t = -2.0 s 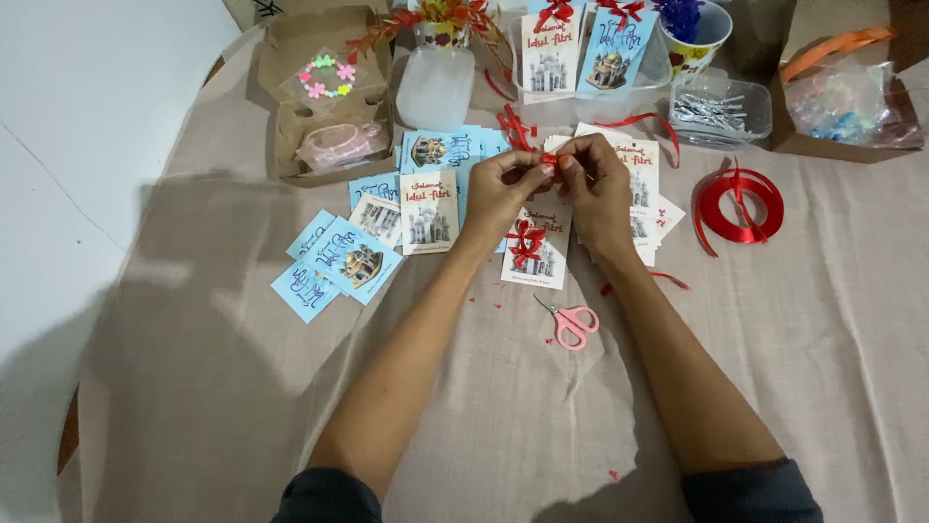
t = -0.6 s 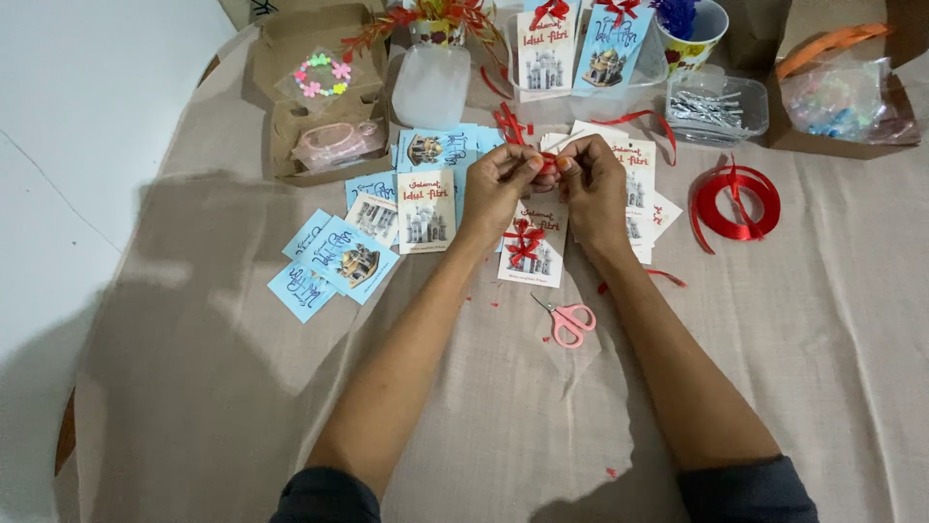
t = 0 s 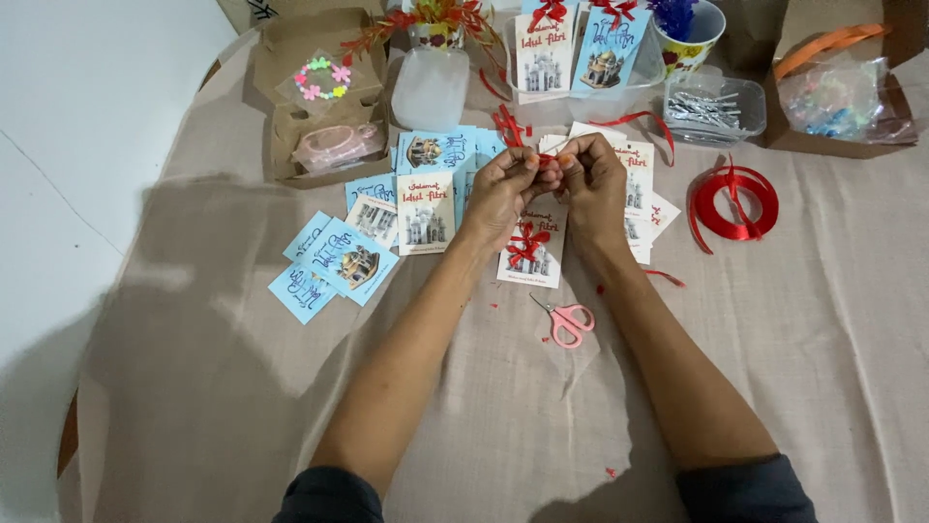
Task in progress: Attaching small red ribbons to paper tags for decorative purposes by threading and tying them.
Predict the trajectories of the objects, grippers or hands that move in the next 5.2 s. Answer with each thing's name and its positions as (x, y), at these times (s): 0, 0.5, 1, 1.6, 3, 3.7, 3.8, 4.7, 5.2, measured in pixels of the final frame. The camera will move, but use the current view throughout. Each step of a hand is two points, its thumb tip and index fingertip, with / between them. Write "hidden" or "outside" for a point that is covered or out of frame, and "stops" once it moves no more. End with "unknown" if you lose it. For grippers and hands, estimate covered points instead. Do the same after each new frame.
right hand: (564, 149)/(561, 154) (563, 153)/(569, 143) (552, 161)/(547, 143) (559, 155)/(564, 139) (552, 156)/(549, 147) (555, 157)/(551, 162) (555, 155)/(551, 159) (539, 169)/(541, 149) (543, 166)/(540, 146)

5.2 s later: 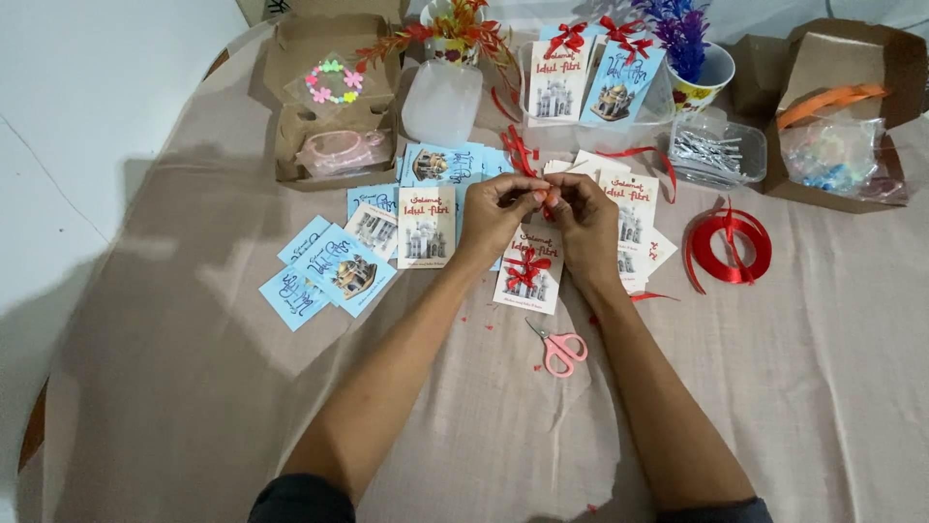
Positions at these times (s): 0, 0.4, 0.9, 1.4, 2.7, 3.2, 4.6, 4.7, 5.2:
left hand: (548, 194)/(549, 182) (548, 190)/(552, 180) (549, 189)/(548, 180) (544, 186)/(546, 183) (554, 199)/(549, 176) (552, 203)/(545, 164) stops

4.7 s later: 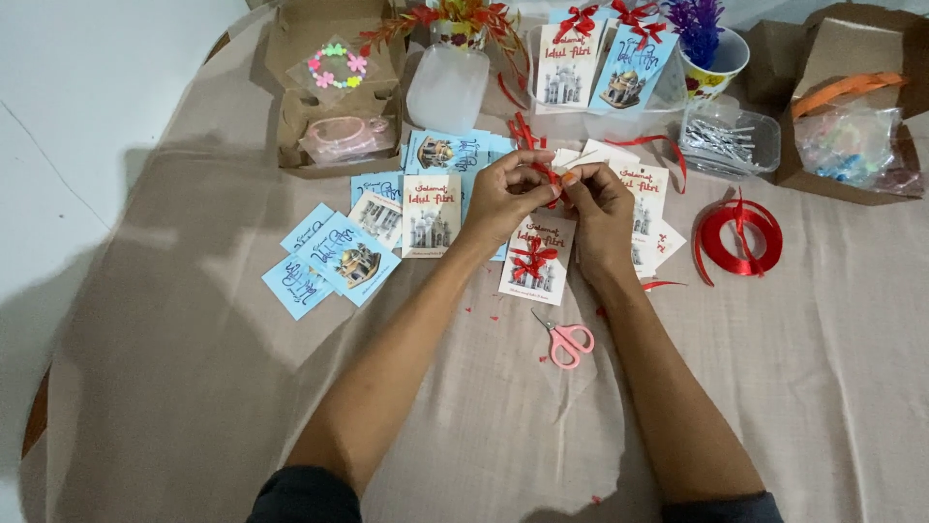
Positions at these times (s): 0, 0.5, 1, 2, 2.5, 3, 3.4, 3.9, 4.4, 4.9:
left hand: (559, 191)/(554, 154) (557, 189)/(551, 152) (556, 184)/(542, 146) (553, 180)/(546, 150) (553, 176)/(548, 162) (550, 178)/(548, 165) (546, 172)/(545, 164) (551, 176)/(544, 161) (556, 182)/(555, 166) (556, 185)/(546, 165)
right hand: (566, 175)/(565, 180) (567, 175)/(564, 179) (562, 186)/(572, 166) (564, 192)/(585, 167) (553, 184)/(578, 155) (559, 191)/(582, 164) (556, 190)/(576, 163) (554, 184)/(556, 172) (557, 181)/(557, 165) (557, 179)/(549, 174)

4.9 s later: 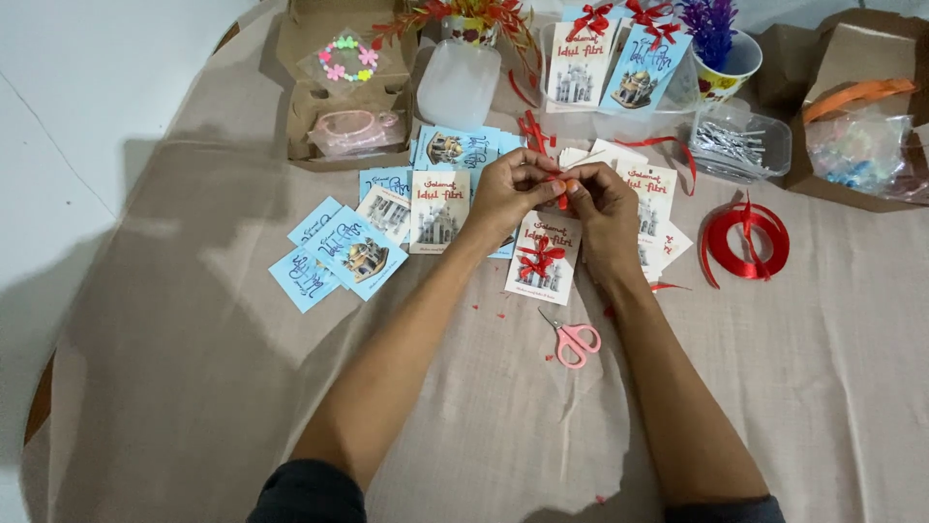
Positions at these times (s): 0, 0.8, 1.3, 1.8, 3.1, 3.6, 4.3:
right hand: (568, 178)/(560, 172) (562, 181)/(554, 161) (560, 185)/(559, 171) (565, 181)/(566, 176) (571, 178)/(571, 174) (573, 187)/(589, 164) (575, 177)/(569, 180)

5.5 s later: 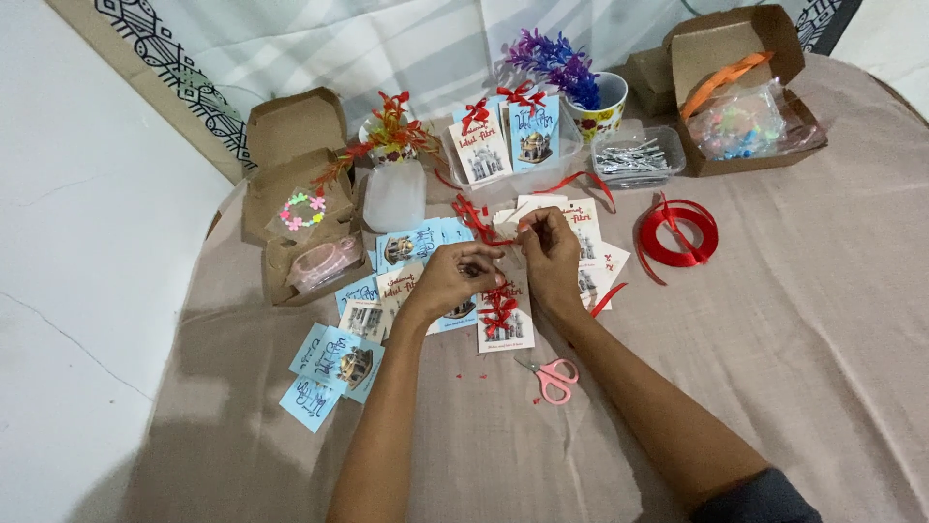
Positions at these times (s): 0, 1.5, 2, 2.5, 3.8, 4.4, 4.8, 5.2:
short red ribbon strip: (504, 241) (493, 244) (491, 244) (499, 243) hidden hidden (526, 246) (526, 246)
cream Idul Fitri paper tag: (398, 295) (410, 323) (411, 320) (430, 242) (488, 237) (484, 237) (461, 238) (456, 235)
left hand: (504, 281)/(505, 255) (440, 277)/(433, 239) (419, 299)/(403, 259) (408, 219)/(403, 224) (467, 229)/(460, 228) (481, 240)/(478, 232) (449, 232)/(453, 233) (461, 232)/(455, 230)
right hand: (525, 228)/(523, 225) (526, 228)/(525, 226) (525, 227)/(524, 226) (532, 222)/(529, 219) (510, 222)/(511, 232) (512, 219)/(511, 227) (612, 156)/(613, 144) (650, 151)/(650, 153)

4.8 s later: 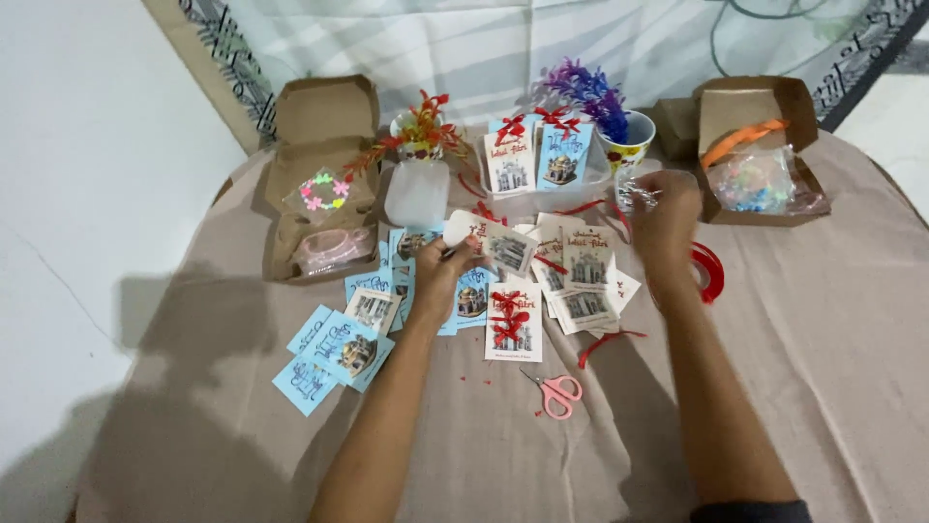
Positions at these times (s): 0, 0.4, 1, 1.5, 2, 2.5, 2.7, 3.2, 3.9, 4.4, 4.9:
small red ribbon bow: (508, 301) (508, 301) (508, 301) (508, 301) (513, 301) (513, 251) stops
cream Idul Fitri paper tag: (492, 244) (487, 241) (451, 237) (465, 257) (460, 241) stops
silver twist tie: hidden hidden (666, 172) (579, 232) (577, 233) (561, 238) (536, 245) (517, 246) stops
left hand: (475, 238)/(475, 239) (487, 239)/(479, 237) (441, 226)/(440, 226) (466, 245)/(446, 205) (496, 304)/(507, 303) (508, 263)/(512, 257) (503, 258)/(507, 248) (503, 256)/(504, 244) (516, 257)/(513, 245) (513, 255)/(506, 239) (514, 253)/(507, 237)
right hand: (638, 192)/(641, 181) (665, 194)/(665, 196) (682, 172)/(669, 163) (570, 241)/(560, 228) (576, 244)/(567, 231) (572, 236)/(568, 229) (553, 243)/(546, 240) (528, 254)/(525, 254) (520, 254)/(520, 256) stops

